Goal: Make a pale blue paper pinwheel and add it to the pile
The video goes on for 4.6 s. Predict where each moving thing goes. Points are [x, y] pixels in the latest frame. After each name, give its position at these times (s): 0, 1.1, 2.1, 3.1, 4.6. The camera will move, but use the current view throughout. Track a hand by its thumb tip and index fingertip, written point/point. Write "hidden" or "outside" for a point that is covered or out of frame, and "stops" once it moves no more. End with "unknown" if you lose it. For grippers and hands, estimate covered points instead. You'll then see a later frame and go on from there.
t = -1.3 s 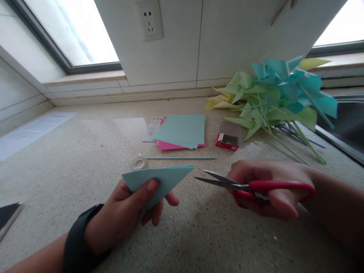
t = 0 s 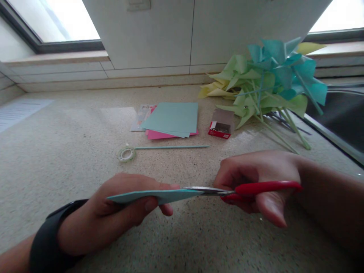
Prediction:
folded pale blue paper: [156, 196] [155, 196] [164, 202] [171, 216] [174, 217]
red-handled scissors: [240, 191] [233, 191] [231, 198] [232, 211] [226, 213]
left hand: [156, 202]/[172, 213] [157, 204]/[174, 207] [166, 212]/[189, 213] [171, 225]/[197, 209] [174, 226]/[199, 212]
right hand: [278, 217]/[255, 205] [259, 226]/[257, 202] [251, 234]/[251, 210] [249, 268]/[244, 219] [223, 258]/[244, 224]

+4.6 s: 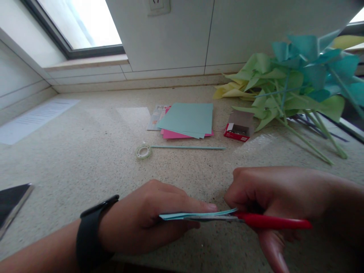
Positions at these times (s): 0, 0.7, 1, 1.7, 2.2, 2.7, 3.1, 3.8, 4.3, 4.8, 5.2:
folded pale blue paper: [193, 216] [187, 188] [177, 188] [182, 173] [171, 172] [174, 171] [184, 186] [187, 183] [189, 200] [189, 192] [189, 191]
red-handled scissors: [247, 219] [222, 151] [221, 155] hidden hidden hidden hidden hidden [214, 166] stops
left hand: [193, 225]/[219, 214] [191, 245]/[206, 164] unknown
right hand: [248, 265]/[268, 233] [217, 163]/[230, 164] [226, 163]/[229, 163] [201, 172]/[202, 160] [186, 160]/[199, 144] [183, 160]/[197, 157] [192, 157]/[198, 156] [193, 226]/[202, 171] [193, 210]/[213, 209] [198, 211]/[218, 208] [197, 209]/[193, 204]

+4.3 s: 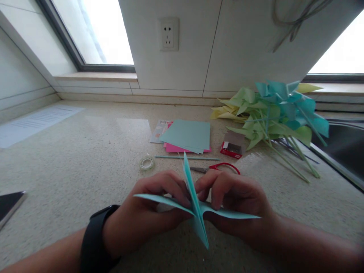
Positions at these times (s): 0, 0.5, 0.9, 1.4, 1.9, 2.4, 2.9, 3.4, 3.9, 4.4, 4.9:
folded pale blue paper: [196, 209] [196, 202] [197, 200] [194, 195] [188, 189] [199, 187] [198, 194] [189, 199] [175, 193] [173, 193] [177, 188]
red-handled scissors: [213, 169] [213, 169] [213, 169] [213, 169] [213, 169] [213, 169] [213, 169] [213, 169] [213, 169] [213, 169] [219, 175]
left hand: [190, 217]/[190, 213] [189, 211]/[190, 210] [186, 208]/[198, 200] [184, 203]/[197, 196] [175, 182]/[176, 182] [180, 189]/[182, 148] [178, 194]/[184, 198] [182, 198]/[190, 199] [173, 183]/[186, 180] [168, 175]/[178, 171] [184, 193]/[189, 181]
right hand: [199, 218]/[218, 215] [202, 221]/[221, 216] [203, 217]/[203, 210] [205, 209]/[204, 210] [207, 182]/[210, 178] [210, 169]/[210, 158] [222, 161]/[210, 149] [206, 195]/[205, 188] [202, 185]/[208, 191] [204, 177]/[213, 185] [215, 162]/[219, 167]

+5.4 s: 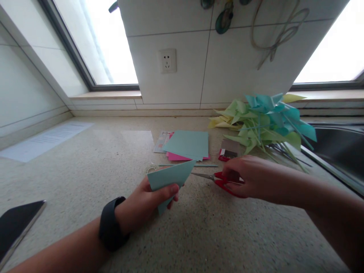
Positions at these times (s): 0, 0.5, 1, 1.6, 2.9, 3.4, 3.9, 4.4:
folded pale blue paper: [169, 180] [170, 180] [175, 189] [175, 192] [179, 199] [180, 199] [180, 199] [185, 205]
red-handled scissors: [220, 179] [247, 191] [246, 194] [247, 195] [241, 202] [240, 201] [239, 201] [240, 206]
left hand: [176, 186]/[177, 188] [175, 196]/[179, 187] [180, 205]/[185, 196] [175, 191]/[183, 206] [181, 200]/[183, 224] [181, 200]/[181, 225] [182, 201]/[183, 224] [189, 208]/[188, 229]
right hand: [227, 184]/[230, 184] [274, 205]/[245, 210] [265, 205]/[248, 218] [270, 206]/[251, 215] [266, 209]/[254, 235] [262, 208]/[259, 226] [260, 206]/[260, 224] [266, 212]/[258, 230]

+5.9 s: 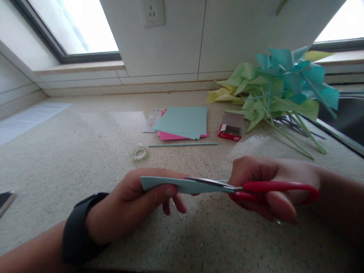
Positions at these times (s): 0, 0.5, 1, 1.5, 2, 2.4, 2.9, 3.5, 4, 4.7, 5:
folded pale blue paper: [182, 185] [184, 189] [186, 194] [190, 198] [191, 198] [191, 199] [192, 200] [190, 195] [175, 179] [171, 191] [161, 183]
red-handled scissors: [246, 190] [246, 192] [244, 196] [239, 198] [237, 198] [236, 197] [235, 197] [249, 190] [225, 157] [226, 165] [240, 164]
left hand: [176, 189]/[196, 187] [178, 190]/[197, 197] [184, 197]/[203, 205] [188, 199]/[206, 203] [187, 200]/[204, 209] [187, 198]/[202, 210] [188, 198]/[199, 211] [187, 195]/[206, 199] [175, 182]/[195, 173] [175, 189]/[193, 187] [155, 161]/[176, 163]
right hand: [275, 211]/[264, 211] [286, 214]/[267, 210] [274, 226]/[265, 215] [251, 231]/[258, 220] [254, 234]/[258, 221] [249, 229]/[258, 220] [254, 235]/[258, 220] [269, 224]/[268, 208] [231, 164]/[229, 162] [222, 161]/[221, 161] [191, 177]/[178, 155]

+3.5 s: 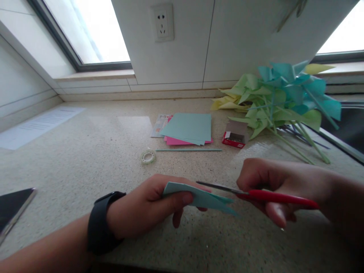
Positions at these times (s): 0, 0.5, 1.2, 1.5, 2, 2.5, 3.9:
folded pale blue paper: [198, 197] [184, 182] [180, 192] [171, 186] [160, 200] [165, 206] [168, 215]
red-handled scissors: [252, 195] [230, 163] [230, 171] [244, 171] [244, 171] [244, 171] hidden
left hand: [195, 197]/[212, 202] [185, 185]/[201, 177] [184, 191]/[200, 190] [166, 165]/[184, 167] [167, 162]/[183, 171] [169, 189]/[181, 196] [177, 200]/[193, 199]
right hand: [270, 226]/[270, 213] [235, 170]/[233, 169] [226, 167]/[225, 167] [198, 181]/[187, 160] [181, 198]/[167, 194] [185, 215]/[177, 197] [188, 213]/[177, 199]

